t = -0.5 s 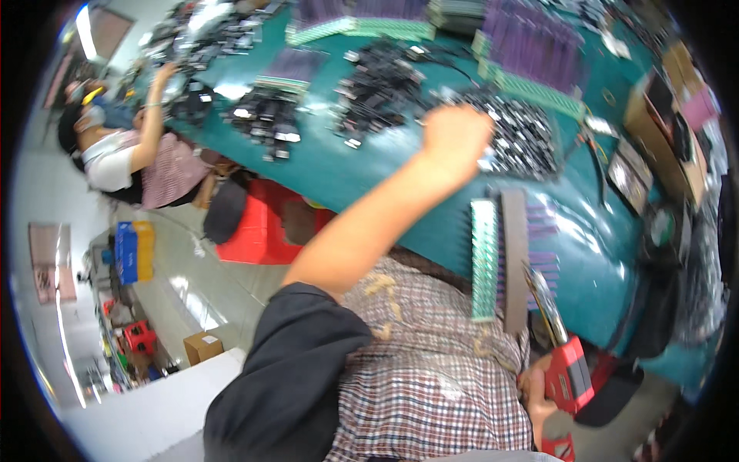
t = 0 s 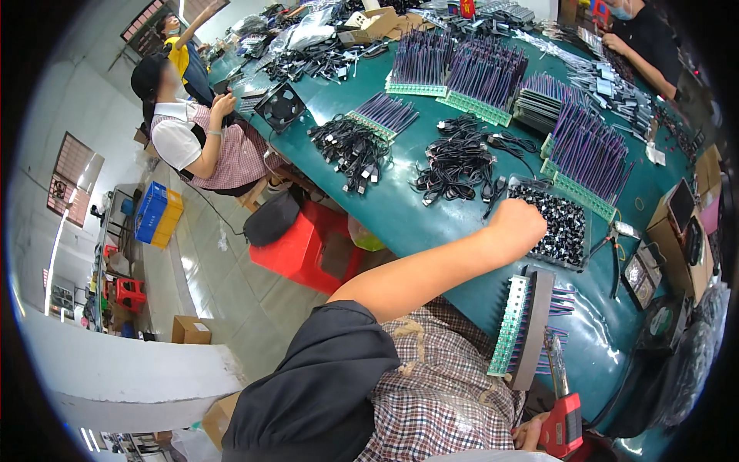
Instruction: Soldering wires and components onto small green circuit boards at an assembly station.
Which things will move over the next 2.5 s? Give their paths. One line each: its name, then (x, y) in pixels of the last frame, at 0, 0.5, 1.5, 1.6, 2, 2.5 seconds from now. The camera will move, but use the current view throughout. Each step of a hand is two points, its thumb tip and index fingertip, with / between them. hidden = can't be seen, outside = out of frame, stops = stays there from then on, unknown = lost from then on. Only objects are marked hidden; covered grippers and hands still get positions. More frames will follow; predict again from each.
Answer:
red soldering gun: (562, 418) (569, 417) (572, 399) (552, 394) (535, 394) (543, 398)
small black connector component: hidden hidden (521, 381) (507, 383) (497, 392) (493, 401)
left hand: (524, 235)/(523, 231) (524, 232)/(522, 228) (513, 373)/(516, 368) (503, 383)/(506, 376) (492, 394)/(497, 387) (488, 396)/(496, 390)
right hand: (536, 398)/(541, 392) (542, 402)/(543, 399) (517, 395)/(547, 384) (503, 392)/(525, 380) (489, 394)/(517, 380) (493, 402)/(523, 382)

